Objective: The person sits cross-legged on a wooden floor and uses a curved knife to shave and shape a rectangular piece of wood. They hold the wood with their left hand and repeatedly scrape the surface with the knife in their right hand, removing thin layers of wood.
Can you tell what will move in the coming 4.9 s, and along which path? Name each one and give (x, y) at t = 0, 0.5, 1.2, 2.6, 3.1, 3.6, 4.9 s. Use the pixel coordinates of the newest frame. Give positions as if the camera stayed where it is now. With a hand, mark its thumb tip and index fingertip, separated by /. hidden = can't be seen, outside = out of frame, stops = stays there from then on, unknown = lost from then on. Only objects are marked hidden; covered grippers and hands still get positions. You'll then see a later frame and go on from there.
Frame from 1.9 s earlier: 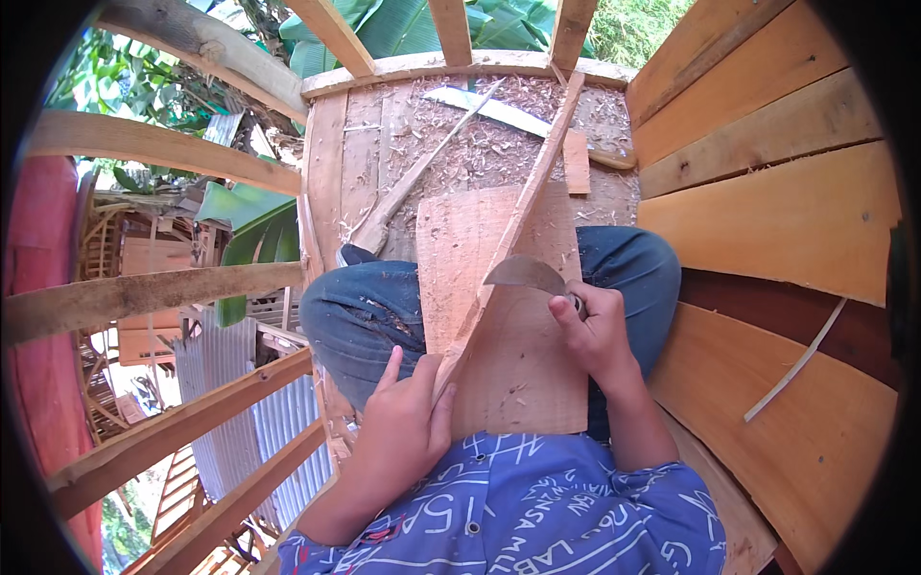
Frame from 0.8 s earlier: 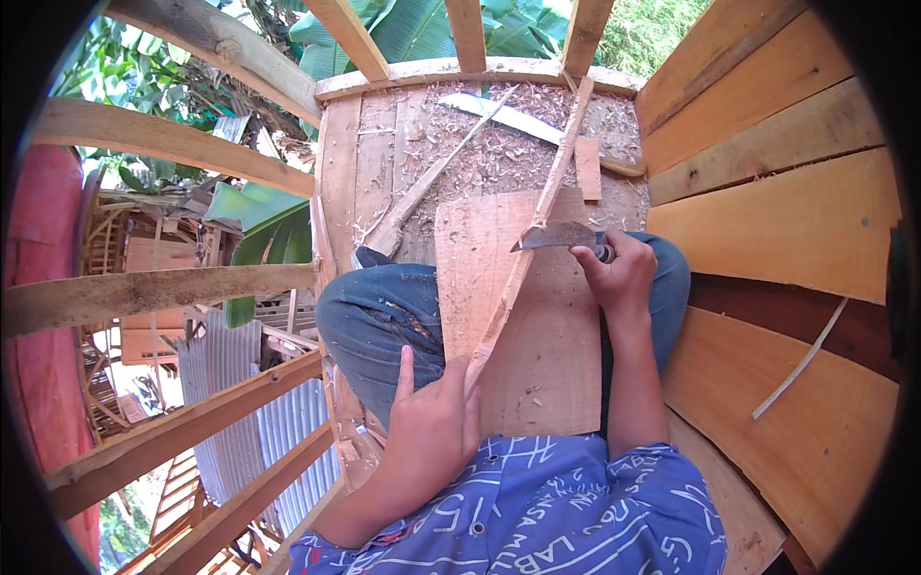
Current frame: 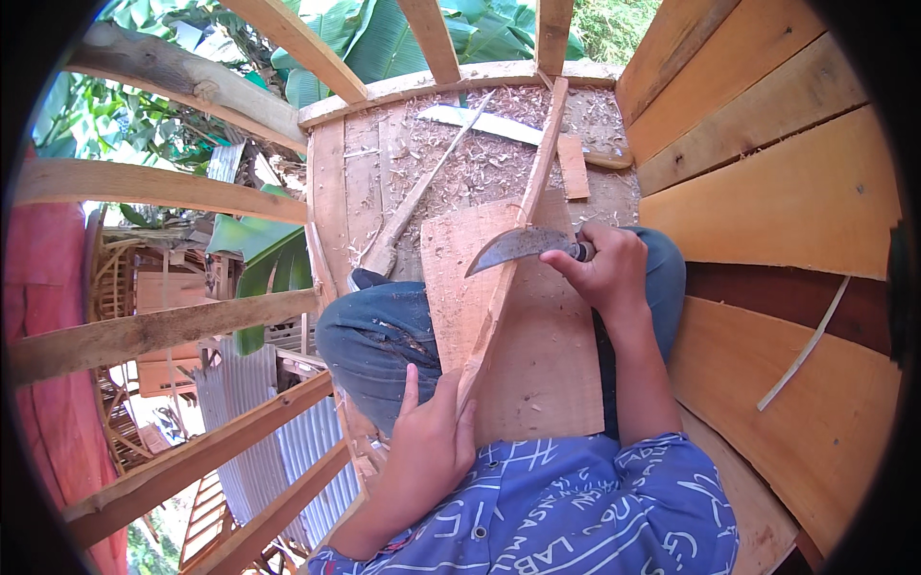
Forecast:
curved knife: (541, 241) (631, 158) (575, 191) (620, 156) (604, 225) (559, 281) (557, 358)
long pale wooden plank: (514, 252) (508, 259) (507, 254) (526, 252) (528, 258) (476, 302) (491, 313)
left hand: (469, 406)/(465, 376) (456, 416)/(448, 392) (462, 416)/(453, 390) (465, 423)/(459, 399) (460, 427)/(456, 393) (442, 442)/(432, 388) (463, 446)/(438, 370)
right hand: (535, 256)/(586, 253) (615, 180)/(637, 221) (568, 216)/(597, 247) (599, 171)/(613, 215) (585, 244)/(601, 286) (551, 299)/(575, 321) (582, 360)/(590, 362)

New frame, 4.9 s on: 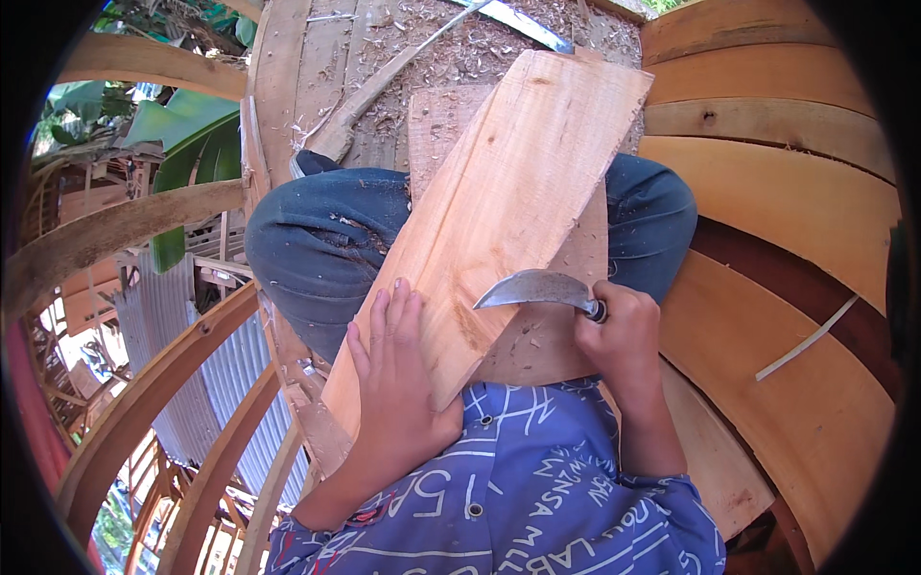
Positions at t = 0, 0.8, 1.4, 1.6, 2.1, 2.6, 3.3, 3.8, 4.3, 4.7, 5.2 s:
curved knife: (558, 289) (578, 249) (574, 273) (567, 288) (568, 292) (593, 272) (602, 240) (656, 204) (774, 196) (590, 223) (602, 233)
right hand: (590, 296)/(595, 299) (609, 256)/(617, 259) (605, 342)/(600, 327) (604, 352)/(589, 337) (608, 346)/(597, 326) (625, 346)/(617, 323) (619, 316)/(611, 300) (632, 298)/(640, 267) (756, 253)/(743, 238) (617, 297)/(612, 271) (635, 304)/(628, 271)

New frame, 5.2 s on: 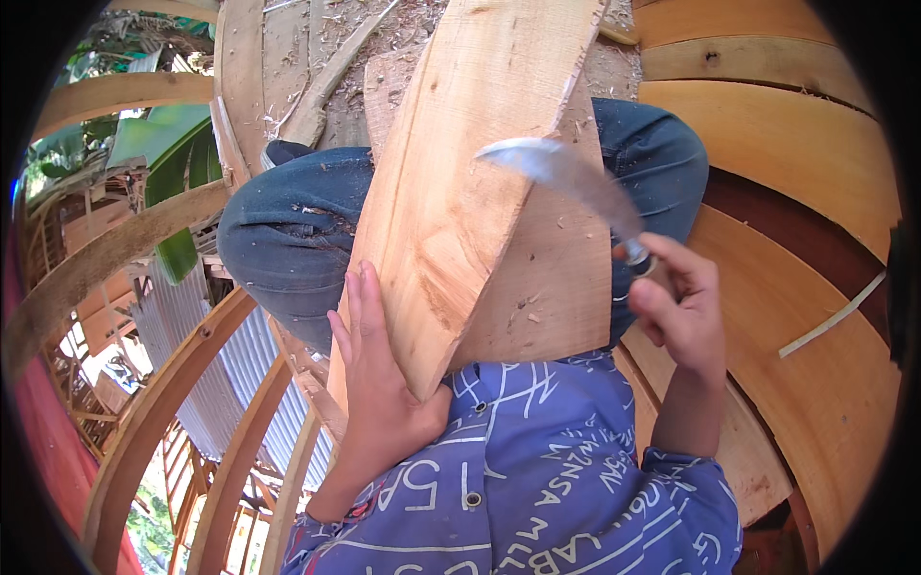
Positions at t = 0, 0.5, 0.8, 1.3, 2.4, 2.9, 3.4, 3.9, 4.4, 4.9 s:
curved knife: (596, 191) (780, 139) (568, 183) (558, 193) (579, 168) (573, 177) (561, 183) (639, 124) (540, 108) (587, 87)
long pale wooden plank: (458, 180) (455, 173) (451, 174) (447, 174) (449, 166) (449, 168) (449, 170) (454, 166) (437, 218) (444, 219)
left hand: (431, 378)/(365, 267) (413, 387)/(361, 268) (423, 386)/(358, 269) stops
right hand: (639, 272)/(630, 232) (741, 211)/(741, 181) (607, 262)/(606, 230) (612, 271)/(599, 243) (626, 254)/(607, 226) (634, 234)/(628, 208) (610, 254)/(602, 233) (635, 198)/(633, 179) (512, 210)/(534, 186) (541, 196)/(568, 173)

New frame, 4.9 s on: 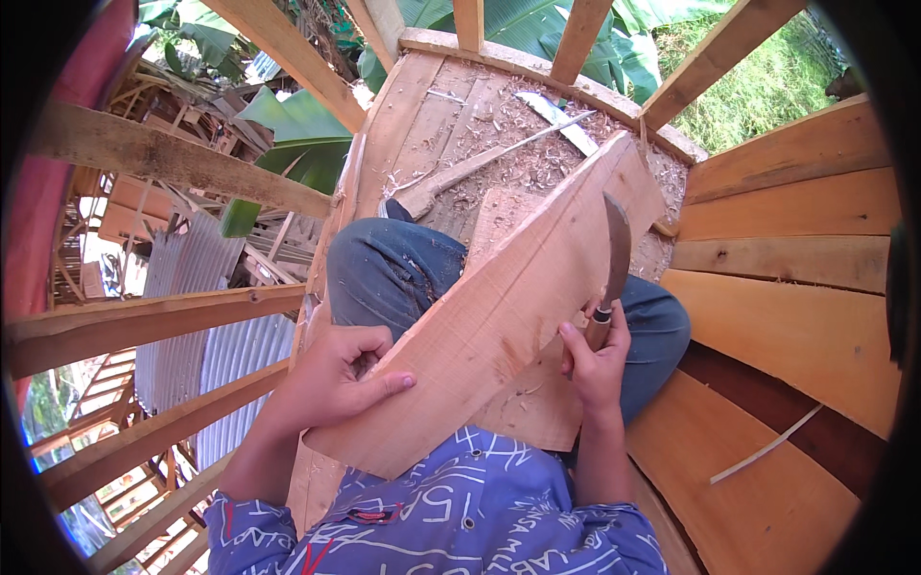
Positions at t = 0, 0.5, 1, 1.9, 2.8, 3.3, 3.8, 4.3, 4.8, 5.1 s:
curved knife: (617, 262) (609, 309) (539, 337) (664, 252) (584, 289) (587, 287) (647, 250) (559, 294) (590, 277) (615, 278)
long pale wooden plank: (504, 309) (547, 310) (553, 307) (546, 310) (545, 300) (544, 298) (547, 301) (545, 293) (551, 295) (557, 295)
left hand: (413, 380)/(383, 379) (426, 410)/(400, 402) (437, 424)/(416, 415) (434, 431)/(420, 419) (433, 421)/(441, 385) (430, 418)/(437, 386) (434, 421)/(443, 384) (434, 418)/(442, 384) (434, 425)/(443, 391) (443, 423)/(453, 386)
right hand: (564, 322)/(586, 314) (596, 343)/(598, 344) (536, 355)/(556, 371) (648, 273)/(643, 297) (578, 298)/(608, 320) (579, 292)/(612, 315) (621, 274)/(627, 303) (590, 292)/(594, 307) (592, 286)/(610, 313) (622, 286)/(635, 312)

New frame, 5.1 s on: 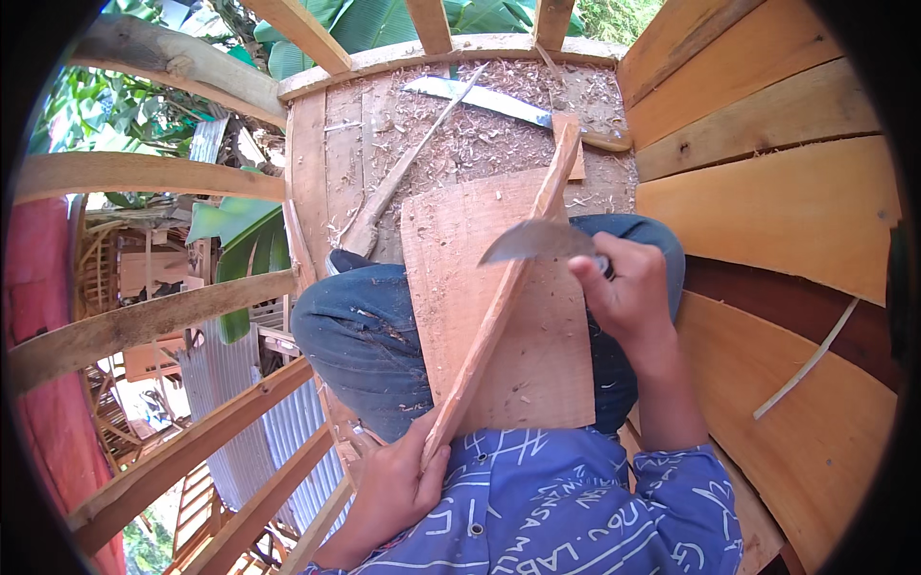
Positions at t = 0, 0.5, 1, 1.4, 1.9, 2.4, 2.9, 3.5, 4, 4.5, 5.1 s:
curved knife: (558, 240) (558, 254) (510, 298) (606, 176) (622, 184) (612, 281) (603, 286) (562, 286) (576, 237) (561, 228) (609, 190)
long pale wooden plank: (509, 282) (506, 288) (510, 281) (513, 282) (506, 301) (491, 342) (489, 340) (517, 290) (506, 283) (502, 270) (536, 284)
left hand: (443, 451)/(441, 413) (445, 451)/(442, 409) (450, 448)/(442, 402) (452, 451)/(446, 403) (463, 442)/(458, 396) (489, 446)/(478, 392) (478, 451)/(468, 391) (462, 450)/(458, 395) (450, 445)/(445, 386) (453, 439)/(445, 382) (455, 445)/(455, 394)
right hand: (564, 250)/(603, 262) (548, 269)/(590, 276) (525, 290)/(570, 284) (603, 202)/(615, 237) (620, 220)/(628, 260) (601, 262)/(615, 277) (581, 283)/(607, 298) (576, 295)/(586, 296) (583, 257)/(590, 265) (575, 228)/(588, 231) (596, 207)/(613, 230)

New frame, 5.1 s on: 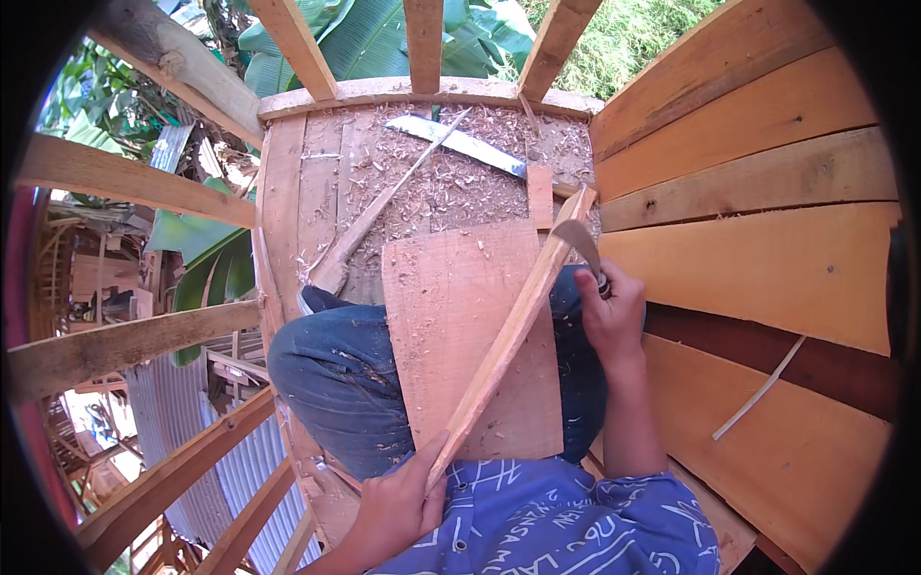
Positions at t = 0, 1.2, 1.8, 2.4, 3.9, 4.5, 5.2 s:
curved knife: (584, 246) (541, 303) (541, 347) (529, 363) (498, 358) (466, 369) (479, 367)
long pale wooden plank: (514, 331) (469, 339) (476, 340) (469, 335) (449, 346) (469, 336) (481, 332)
left hand: (440, 483)/(439, 434) (426, 485)/(422, 435) (427, 490)/(428, 429) (433, 492)/(424, 426) (401, 446)/(397, 432) (432, 446)/(413, 449) (435, 461)/(422, 440)
right hand: (574, 263)/(584, 281) (546, 319)/(568, 335) (533, 360)/(578, 360) (525, 379)/(563, 379) (492, 381)/(505, 376) (465, 387)/(513, 376) (514, 405)/(519, 393)

